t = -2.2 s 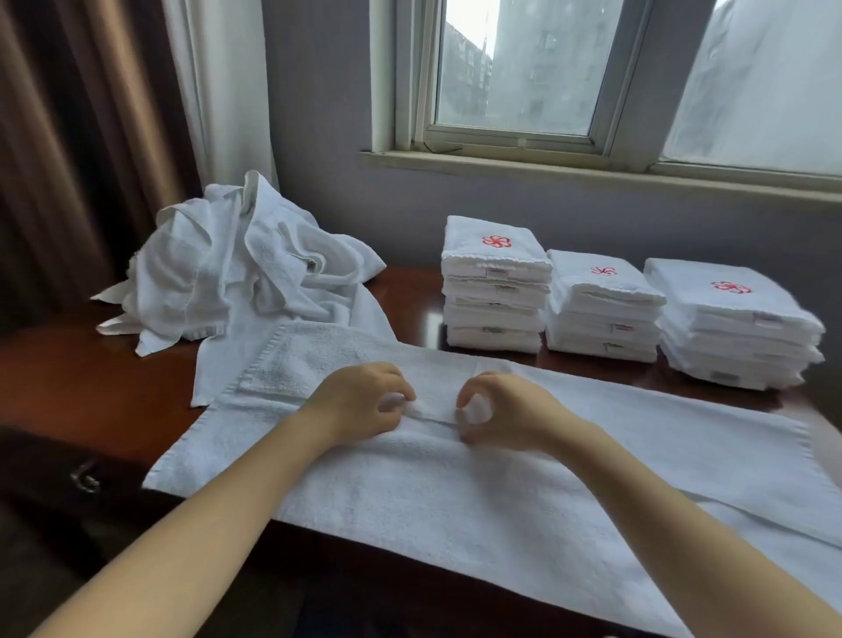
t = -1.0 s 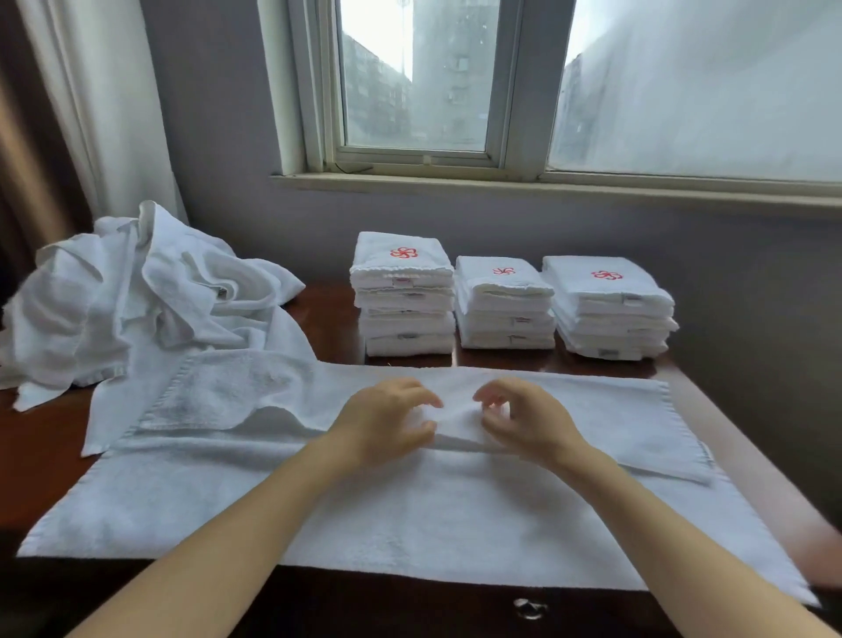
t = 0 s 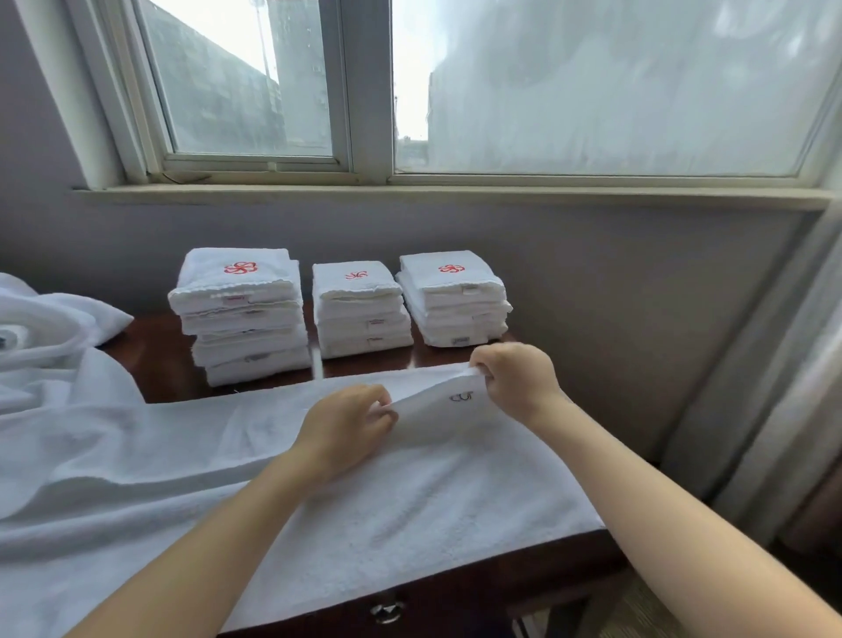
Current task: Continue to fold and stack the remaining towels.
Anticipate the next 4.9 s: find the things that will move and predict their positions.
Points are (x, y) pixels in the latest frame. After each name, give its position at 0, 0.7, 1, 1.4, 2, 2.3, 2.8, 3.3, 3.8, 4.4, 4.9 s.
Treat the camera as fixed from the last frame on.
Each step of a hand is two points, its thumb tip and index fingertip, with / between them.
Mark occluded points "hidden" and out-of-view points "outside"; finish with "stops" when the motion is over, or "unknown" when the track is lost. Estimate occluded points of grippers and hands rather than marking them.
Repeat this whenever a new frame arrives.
white towel with red flower logo: (224, 493) (241, 491) (247, 471) (284, 476) (360, 501) (332, 500) (365, 477) (368, 471) (369, 462) (356, 471) (346, 494)
left hand: (392, 409)/(387, 407) (430, 415)/(433, 394) (439, 409)/(440, 374) (475, 401)/(471, 366) (387, 392)/(383, 373) (254, 449)/(240, 409) (69, 522)/(113, 489) (122, 452)/(136, 439) (167, 447)/(152, 410) (44, 534)/(75, 499) outside/(64, 614)
right hand: (501, 368)/(480, 372) (464, 392)/(460, 393) (449, 382)/(448, 361) (482, 377)/(475, 354) (418, 392)/(411, 367) (251, 459)/(249, 412) (178, 480)/(163, 480) (200, 445)/(184, 427) (186, 444)/(192, 409) (156, 502)/(140, 487) outside/(73, 614)

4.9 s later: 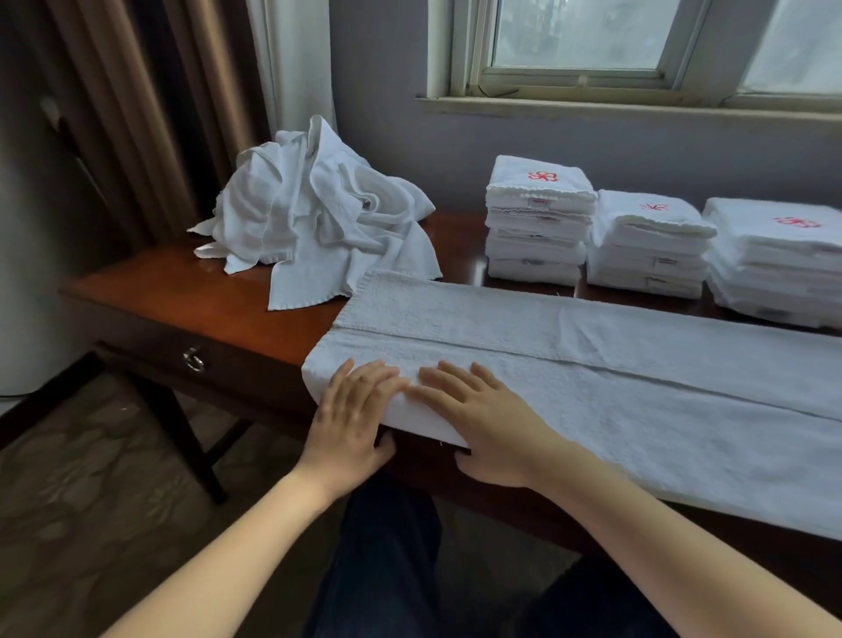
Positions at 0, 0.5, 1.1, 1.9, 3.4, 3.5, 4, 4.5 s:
white towel with red flower logo: (612, 401) (637, 388) (602, 334) (580, 345) (494, 349) (502, 355) (515, 345) (534, 356)
left hand: (384, 435)/(402, 380) (394, 388)/(385, 362) (379, 268)/(385, 275) (421, 315)/(425, 287) (687, 331)/(671, 334) (688, 323)/(672, 329) (676, 328)/(674, 321) (746, 383)/(745, 346)
right hand: (456, 448)/(410, 382) (462, 359)/(453, 354) (473, 264)/(469, 272) (445, 296)/(439, 299) outside/(838, 370) outside (828, 349)/(799, 325) (758, 369)/(775, 342)

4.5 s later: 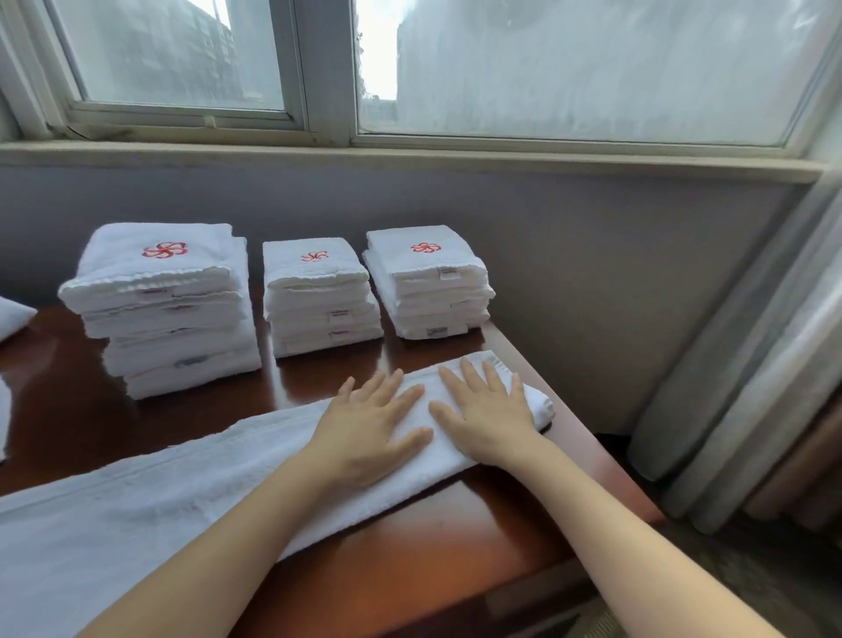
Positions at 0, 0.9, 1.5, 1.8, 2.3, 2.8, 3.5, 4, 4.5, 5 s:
white towel with red flower logo: (217, 500) (288, 501) (291, 489) (271, 502) (251, 511) (266, 531) (350, 476) (322, 467) (232, 493) (229, 497)
left hand: (427, 427)/(421, 380) (270, 473)/(271, 421) outside outside outside (147, 363)/(191, 352) (275, 459)/(256, 414) (183, 481)/(176, 427) (207, 478)/(215, 426) (399, 446)/(386, 395)
right hand: (435, 399)/(442, 362) (316, 448)/(308, 402) outside outside outside (166, 378)/(119, 413) (338, 424)/(341, 358) (205, 500)/(227, 430) (243, 474)/(254, 421) (418, 409)/(432, 374)

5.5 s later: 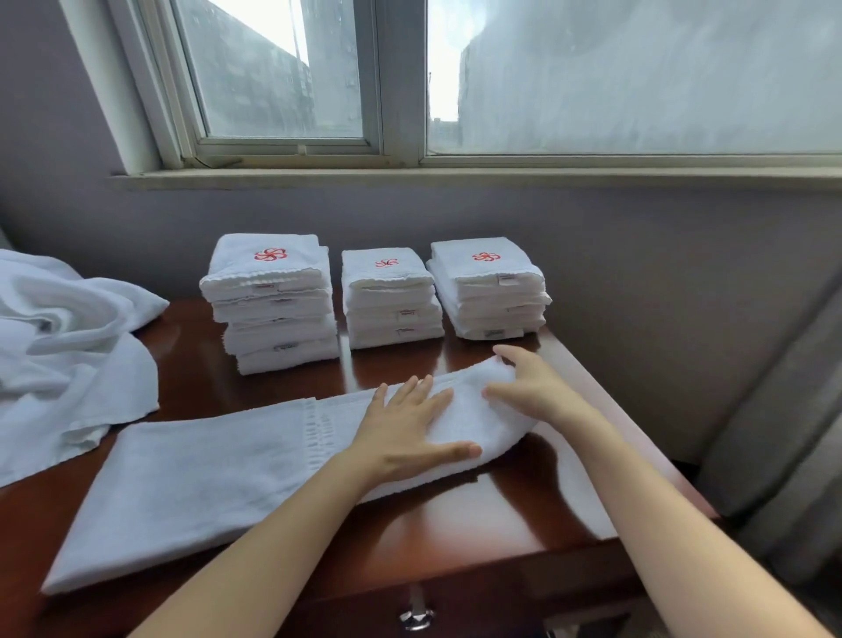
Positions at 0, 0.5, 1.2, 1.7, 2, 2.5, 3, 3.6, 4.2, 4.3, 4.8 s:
white towel with red flower logo: (313, 460) (314, 439) (242, 474) (245, 471) (234, 467) (242, 469) (243, 470) (250, 447) (307, 451) (319, 450) (333, 450)
left hand: (479, 444)/(452, 386) (277, 270)/(339, 303) (71, 424)/(79, 447) (108, 488)/(73, 506) (63, 491)/(25, 543) (76, 505)/(84, 448) (182, 446)/(184, 414) (182, 447)/(153, 422) (236, 480)/(209, 461) (249, 496)/(221, 449) (248, 497)/(247, 433)
right hand: (484, 389)/(494, 346) (294, 309)/(297, 256) (137, 399)/(115, 389) (162, 414)/(171, 406) (124, 405)/(149, 412) (167, 400)/(156, 398) (223, 451)/(247, 407) (223, 473)/(210, 446) (350, 440)/(354, 394) (366, 436)/(370, 397) (373, 454)/(374, 392)

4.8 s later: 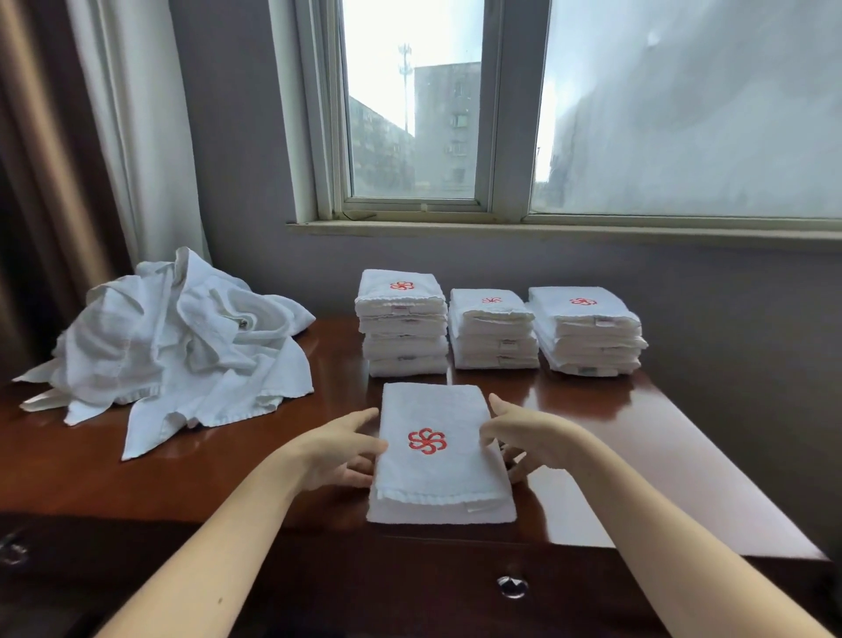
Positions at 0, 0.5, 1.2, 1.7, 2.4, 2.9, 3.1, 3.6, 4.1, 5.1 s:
white towel with red flower logo: (438, 449) (448, 447) (495, 301) (496, 269) (489, 291) stops
white towel with dark blue flower logo: (226, 368) (226, 368) (226, 368) (226, 368) (226, 368) (226, 368) (226, 368) (242, 373) (263, 362) (482, 447)
left hand: (391, 455)/(386, 413) (400, 444)/(403, 399) (443, 308)/(461, 262) (460, 267)/(470, 238) (470, 283)/(478, 283) (334, 328)/(341, 311) (260, 378)/(264, 358) (206, 414)/(209, 399) (242, 372)/(244, 376) (473, 378)/(478, 380)
right hand: (484, 443)/(483, 398) (496, 450)/(478, 404) (547, 320)/(527, 267) (537, 270)/(521, 238) (516, 281)/(510, 271) (369, 300)/(350, 279) (305, 349)/(286, 327) (266, 408)/(266, 374) (272, 371)/(272, 375) (552, 374)/(551, 384)

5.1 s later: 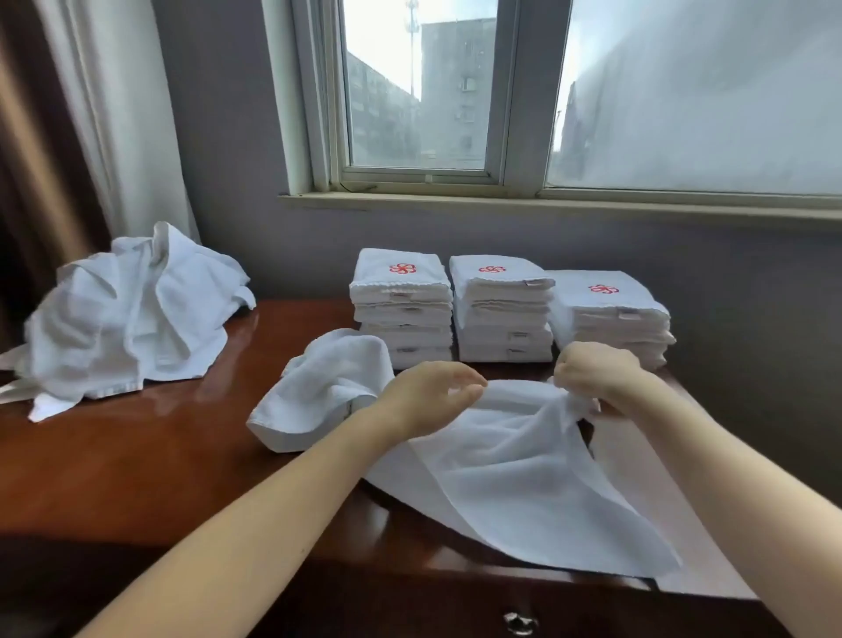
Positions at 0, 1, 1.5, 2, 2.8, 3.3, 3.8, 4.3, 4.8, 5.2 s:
white towel with dark blue flower logo: (487, 447) (427, 444) (408, 455) (378, 422) (406, 432) (399, 449) (400, 430) (463, 435) (465, 398) (473, 301)
left hand: (481, 383)/(486, 383) (252, 372)/(256, 360) (253, 382)/(257, 374) (284, 238)/(279, 221) (333, 248)/(345, 295) (298, 268)/(300, 277) (265, 218)/(263, 224) (438, 222)/(436, 230) (354, 109)/(352, 112) outside
right hand: (569, 377)/(568, 387) (321, 378)/(333, 350) (298, 373)/(292, 373) (292, 278)/(322, 285) (337, 256)/(342, 265) (302, 286)/(300, 301) (336, 299)/(356, 324) (463, 235)/(462, 254) (520, 241)/(534, 262) outside

